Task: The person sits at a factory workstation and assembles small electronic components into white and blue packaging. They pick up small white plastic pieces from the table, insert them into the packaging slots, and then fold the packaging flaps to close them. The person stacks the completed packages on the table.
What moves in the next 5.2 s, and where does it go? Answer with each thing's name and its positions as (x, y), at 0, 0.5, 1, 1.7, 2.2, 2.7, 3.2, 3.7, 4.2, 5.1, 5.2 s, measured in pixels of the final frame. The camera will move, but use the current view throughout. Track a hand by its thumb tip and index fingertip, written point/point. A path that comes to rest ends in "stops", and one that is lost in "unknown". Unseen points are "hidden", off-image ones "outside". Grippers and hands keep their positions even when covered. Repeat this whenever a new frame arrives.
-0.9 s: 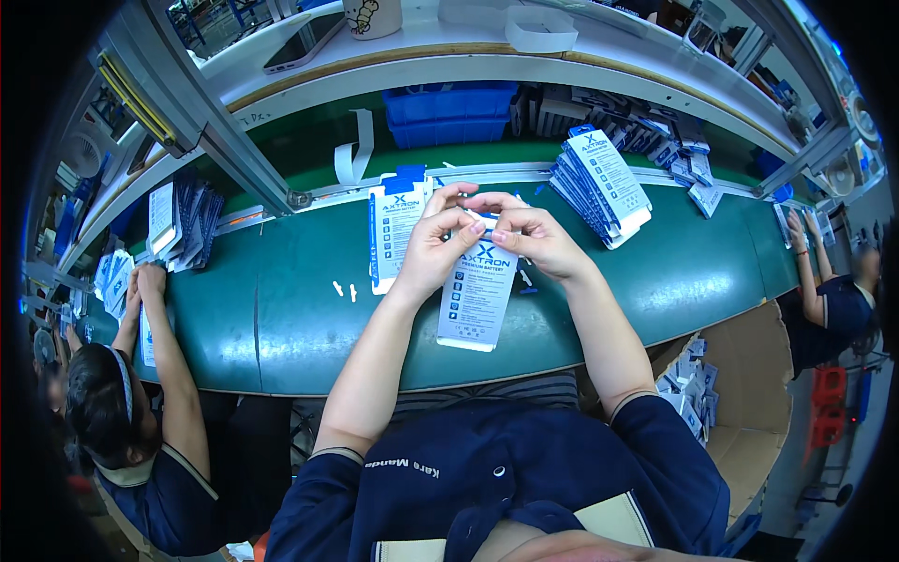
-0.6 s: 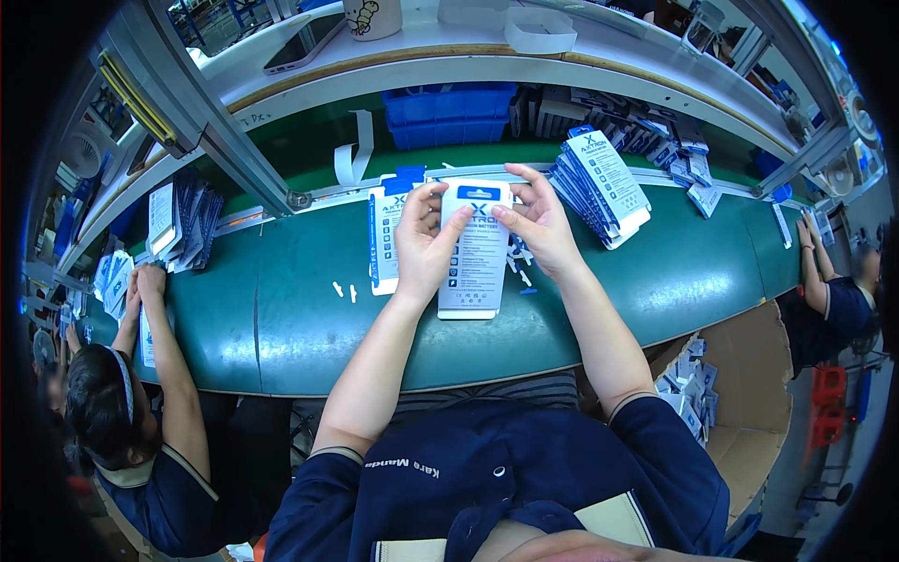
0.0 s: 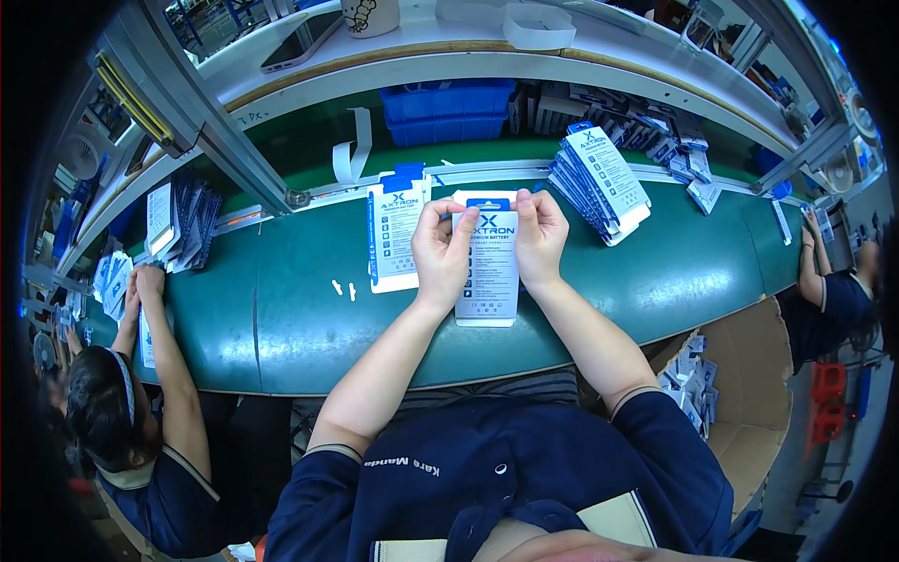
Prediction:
white and blue Axtron package: (486, 263) (480, 260) (482, 266) (484, 272) (450, 214) (608, 156) (611, 168) (621, 172) (621, 174) hidden hidden
stack of folded white and blue packages: (596, 187) (596, 187) (596, 187) (596, 187) (596, 187) (596, 187) (596, 187) (596, 187) (614, 181) hidden hidden
left hand: (473, 215)/(465, 212) (453, 209)/(448, 207) (448, 204)/(446, 204) (459, 211)/(446, 222) (409, 185)/(386, 169) (411, 222)/(369, 194) (418, 230)/(382, 203) (420, 230)/(385, 203) (415, 231)/(380, 206) (415, 236)/(379, 200) (410, 240)/(375, 201)
right hand: (518, 195)/(518, 216) (509, 189)/(495, 195) (500, 200)/(496, 199) (499, 198)/(508, 218) (454, 258)/(476, 188) (595, 192)/(628, 154) (600, 209)/(625, 166) (597, 211)/(641, 168) (556, 188)/(550, 157) (709, 323)/(723, 317) (699, 302)/(711, 296)

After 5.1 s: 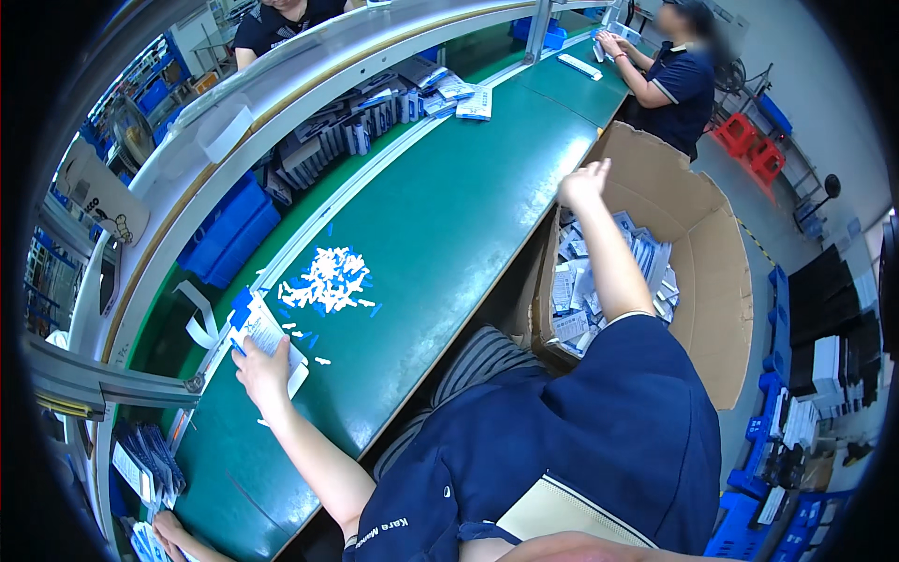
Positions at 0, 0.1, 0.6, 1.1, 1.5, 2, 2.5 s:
white and blue Axtron package: (270, 339) (270, 339) (260, 344) (288, 293) (274, 277) (298, 266) (303, 260)
left hand: (284, 342)/(243, 338) (283, 348)/(241, 341) (253, 346)/(217, 340) (270, 301)/(275, 294) (259, 302)/(254, 291) (279, 310)/(272, 294) (287, 307)/(281, 298)
right hand: (567, 193)/(577, 177) (541, 187)/(549, 172) (303, 287)/(302, 281) (288, 262)/(262, 296) (303, 300)/(263, 260) (327, 265)/(273, 253) (331, 257)/(277, 251)

